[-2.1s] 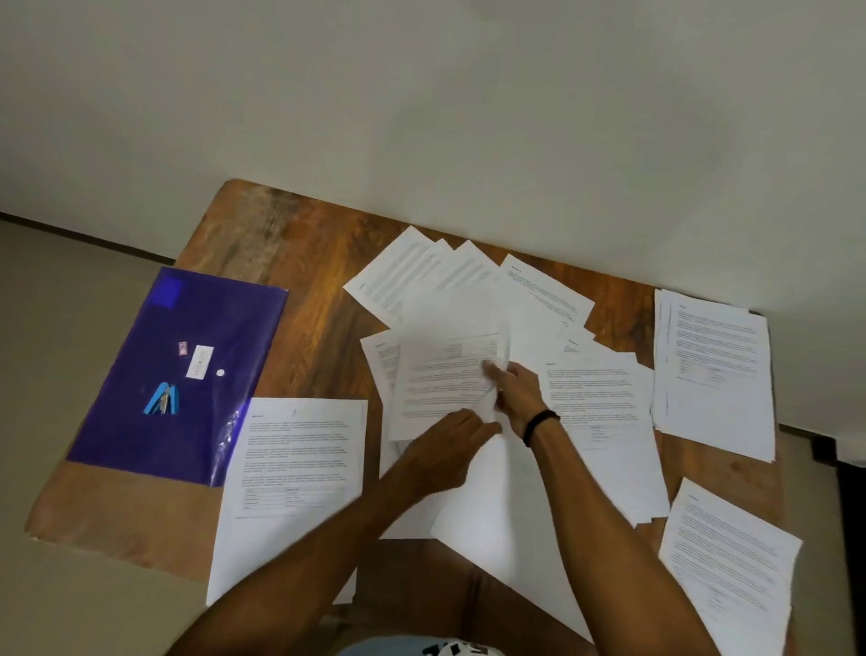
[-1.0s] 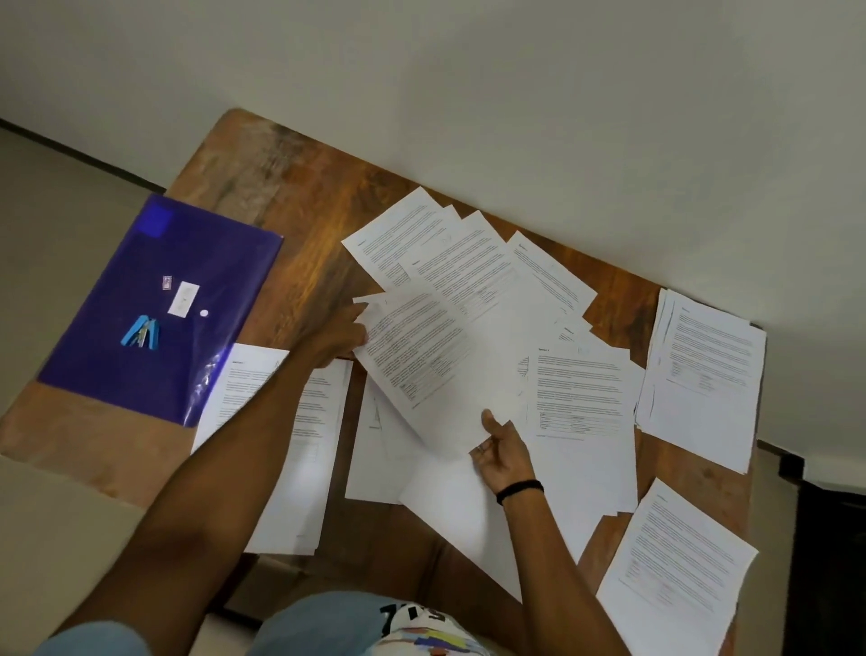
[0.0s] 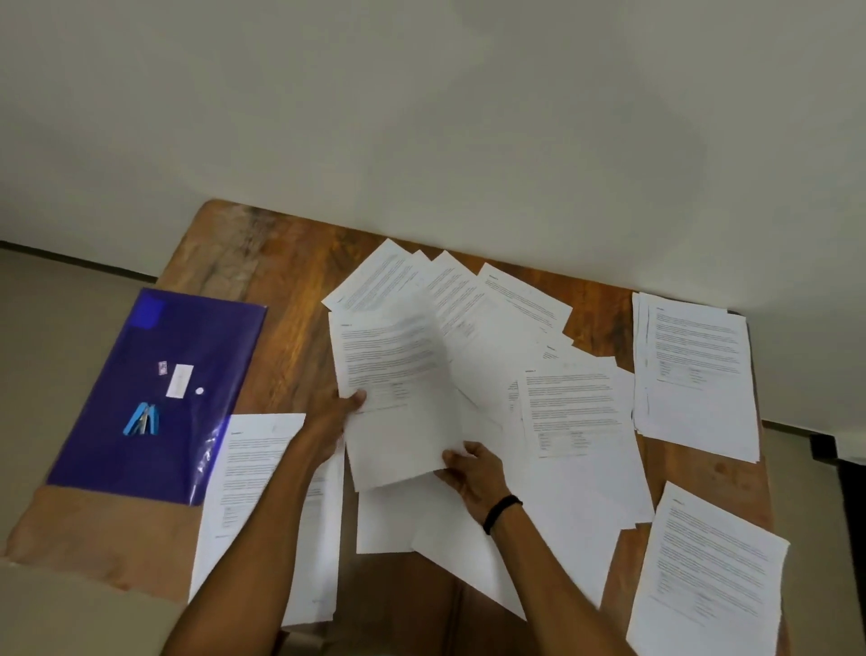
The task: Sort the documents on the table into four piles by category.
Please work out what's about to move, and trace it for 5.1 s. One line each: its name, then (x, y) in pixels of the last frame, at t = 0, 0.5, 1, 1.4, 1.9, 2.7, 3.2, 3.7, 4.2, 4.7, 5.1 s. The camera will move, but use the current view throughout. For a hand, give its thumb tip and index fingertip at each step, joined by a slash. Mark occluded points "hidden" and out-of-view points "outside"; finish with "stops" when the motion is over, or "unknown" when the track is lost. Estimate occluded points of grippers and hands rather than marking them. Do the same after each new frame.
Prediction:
printed white sheet: (395, 395) (279, 303) (294, 301) stops
printed white sheet: (467, 318) (467, 318) (465, 320) (472, 336) (489, 348) (481, 414) (440, 419) (441, 381) (509, 433) (611, 421) (750, 561)
printed white sheet: (379, 284) (379, 284) (379, 284) (402, 287) (408, 299) (418, 308) stops
left hand: (368, 390)/(367, 379) (239, 296)/(237, 282) (323, 285)/(303, 269) (395, 277)/(368, 247) (426, 276)/(423, 267) (419, 352)/(424, 336) (415, 359)/(429, 334) (399, 296)/(368, 271) (472, 418)/(476, 397) (563, 471)/(537, 430) (581, 612)/(556, 539)
right hand: (443, 460)/(454, 447) (397, 354)/(415, 322) (458, 326)/(495, 311) (474, 348)/(526, 319) (517, 364)/(552, 347) (519, 427)/(519, 409) (459, 440)/(469, 422) (479, 385)/(485, 358) (545, 458)/(550, 445) (645, 484)/(636, 469) (775, 608)/(775, 599)

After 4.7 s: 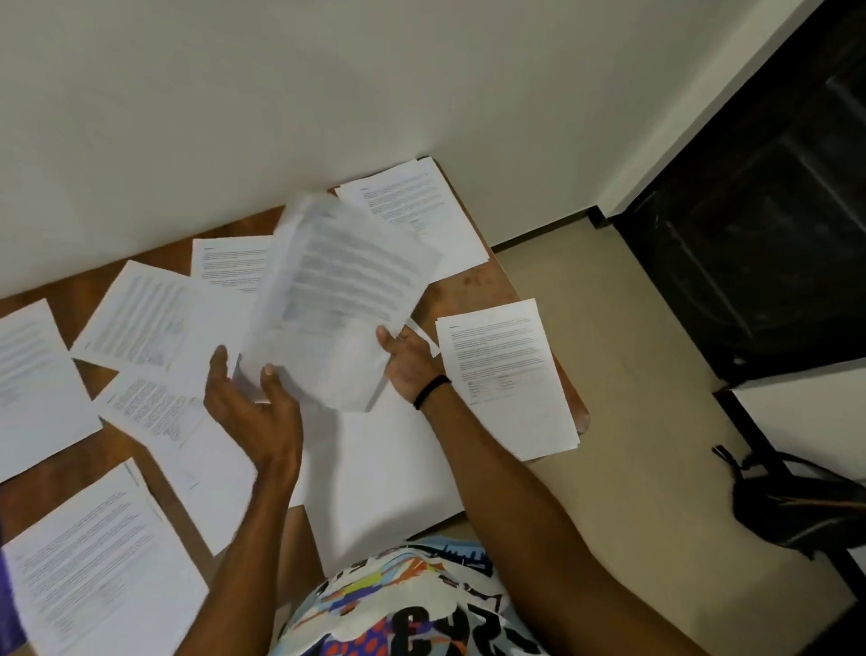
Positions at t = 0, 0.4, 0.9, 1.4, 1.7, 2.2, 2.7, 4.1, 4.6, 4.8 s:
printed white sheet: (336, 304) (510, 332) (505, 381) (505, 367) (505, 367) (505, 367) (505, 367) hidden hidden hidden
printed white sheet: (165, 325) (165, 325) (165, 325) (165, 325) (165, 325) (178, 339) (176, 351) (505, 377) (481, 352) (481, 352)
left hand: (264, 370)/(216, 354) (410, 454)/(371, 419) (378, 455)/(348, 409) (300, 444)/(276, 405) (230, 400)/(191, 382) (195, 391)/(160, 383) (145, 380)/(122, 362) (388, 384)/(390, 378) (283, 375)/(269, 363) (261, 378)/(229, 366)
right hand: (376, 333)/(373, 327) (528, 351)/(530, 345) (527, 377)/(546, 349) (316, 380)/(316, 362) (233, 345)/(271, 300) (209, 330)/(219, 307) (241, 383)/(246, 364) (519, 378)/(544, 353) (325, 338)/(327, 328) (299, 343)/(331, 302)

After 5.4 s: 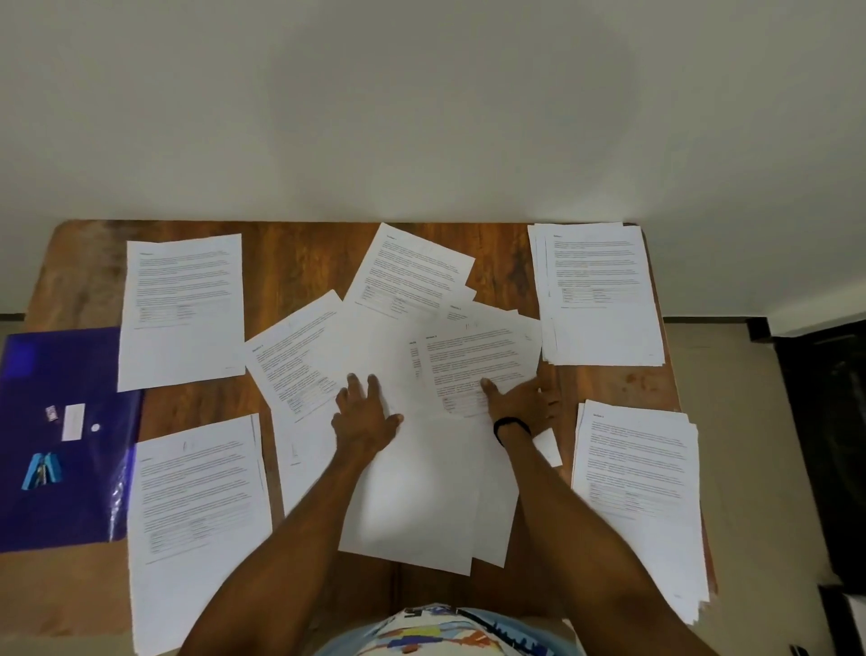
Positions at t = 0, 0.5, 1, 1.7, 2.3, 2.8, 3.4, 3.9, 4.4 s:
printed white sheet: (480, 392) (448, 404) (474, 363) (601, 295) (607, 352) (542, 347) (353, 441) (263, 494) (238, 461)
printed white sheet: (511, 325) (511, 325) (511, 325) (511, 325) (490, 362) (499, 304) (196, 482) (24, 594) hidden
left hand: (401, 416)/(369, 377) (411, 400)/(380, 372) (432, 362)/(419, 373) (440, 405)/(396, 375) (437, 367)/(427, 362) (474, 322)/(468, 308) (288, 460)/(274, 439) (194, 512)/(181, 490) (181, 504)/(168, 490)
right hand: (480, 379)/(542, 379) (492, 389)/(495, 386) (531, 353)/(538, 351) (619, 338)/(626, 338) (620, 390)/(623, 393) (570, 360)/(564, 360) (388, 439)/(392, 419) (308, 499)/(312, 471) (286, 461)/(291, 448)

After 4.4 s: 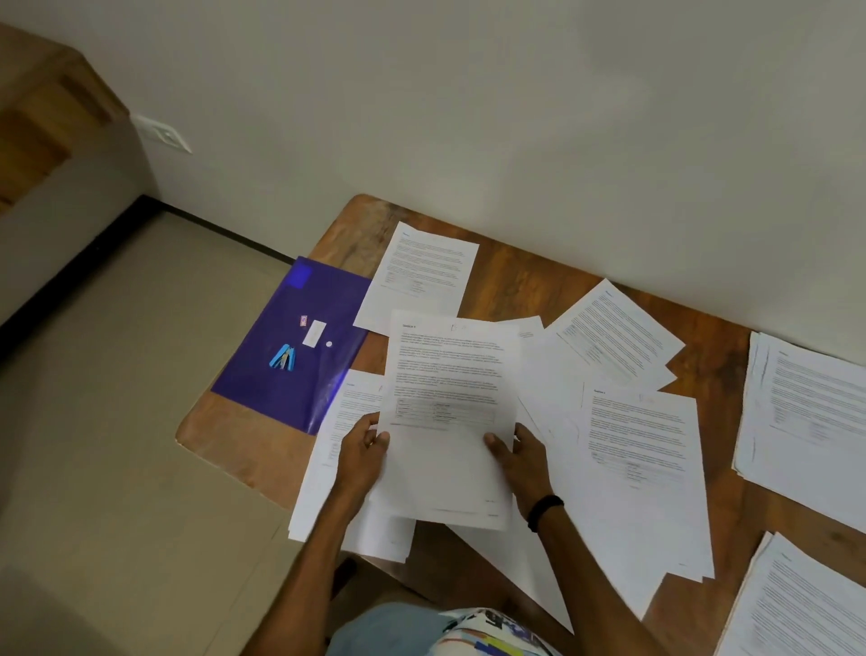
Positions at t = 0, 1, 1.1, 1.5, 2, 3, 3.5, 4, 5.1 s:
printed white sheet: (447, 417) (410, 286) stops
printed white sheet: (640, 473) (640, 473) (640, 473) (640, 466) (627, 465) (674, 489) (626, 494) (769, 511) (534, 411)
printed white sheet with title: hidden hidden hidden hidden hidden hidden (592, 404) (617, 482) (483, 342)
left hand: (393, 428)/(380, 413) (400, 318)/(387, 315) (398, 316)/(378, 326) (473, 395)/(466, 387) (573, 475)/(564, 463) (663, 402)/(677, 414) (632, 449)/(622, 419) (590, 417)/(586, 396) (505, 350)/(506, 351)
right hand: (485, 436)/(490, 427) (543, 419)/(539, 423) (552, 425)/(546, 428) (641, 473)/(696, 501) (681, 505)/(709, 519) (728, 542)/(749, 544) (706, 502)/(710, 483) (756, 511)/(732, 504) (585, 391)/(595, 385)

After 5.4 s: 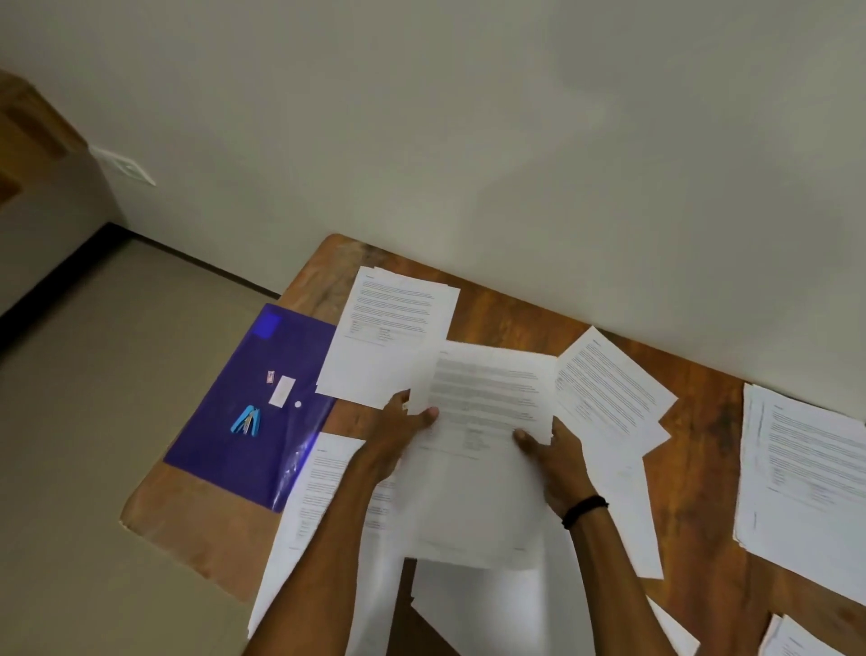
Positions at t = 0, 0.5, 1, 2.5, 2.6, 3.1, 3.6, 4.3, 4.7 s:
printed white sheet: (476, 453) (391, 327) (386, 336) stops
printed white sheet: (475, 427) (475, 427) (475, 427) (502, 437) (509, 441) (552, 450) (617, 514) (606, 519) (613, 498)
printed white sheet: hidden hidden hidden hidden hidden hidden (525, 552) (508, 561) (469, 608)
left hand: (441, 409)/(422, 397) (347, 331)/(342, 322) (450, 404)/(419, 397) (477, 401)/(471, 407) (484, 405)/(482, 413) (489, 396)/(496, 396) (482, 456)/(478, 456) (477, 480)/(473, 473) (455, 483)/(463, 485)
right hand: (515, 433)/(522, 414) (505, 428)/(510, 421) (528, 477)/(545, 463) (553, 472)/(585, 455) (552, 447)/(590, 431) (591, 444)/(589, 417) (663, 515)/(670, 502) (644, 532)/(653, 509) (636, 527)/(634, 498)

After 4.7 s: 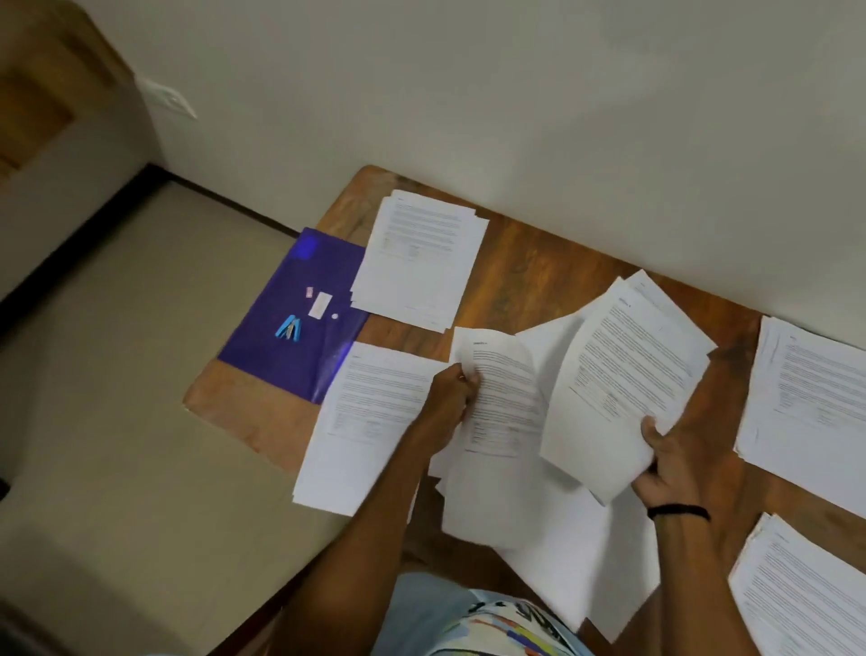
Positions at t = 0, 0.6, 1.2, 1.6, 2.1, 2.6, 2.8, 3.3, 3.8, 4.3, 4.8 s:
printed white sheet: (622, 385) (532, 412) (411, 423) (380, 426) (386, 408) stops
printed white sheet: (492, 433) (374, 428) (346, 395) stops
printed white sheet: (488, 398) (488, 398) (488, 398) (488, 398) (520, 395) (583, 379) (744, 357) (849, 458) (837, 499) (811, 534) outside
printed white sheet: hidden hidden hidden hidden hidden hidden hidden hidden (562, 317) (553, 388) (640, 408)
left hand: (479, 371)/(486, 376) (339, 382)/(340, 377) (403, 405)/(382, 380) (408, 444)/(374, 412) (495, 380)/(456, 346) (503, 333)/(493, 340) (525, 333)/(519, 324) (580, 324)/(557, 314) (574, 331)/(566, 329) (556, 355)/(543, 355) (677, 437)/(669, 433)
right hand: (642, 420)/(642, 400) (570, 421)/(567, 410) (431, 426)/(433, 416) (481, 434)/(487, 419) (529, 483)/(543, 446) (537, 478)/(545, 449) (548, 461)/(560, 441) (630, 402)/(634, 393) (656, 427)/(661, 422) (709, 475)/(690, 483) (753, 488)/(729, 497)

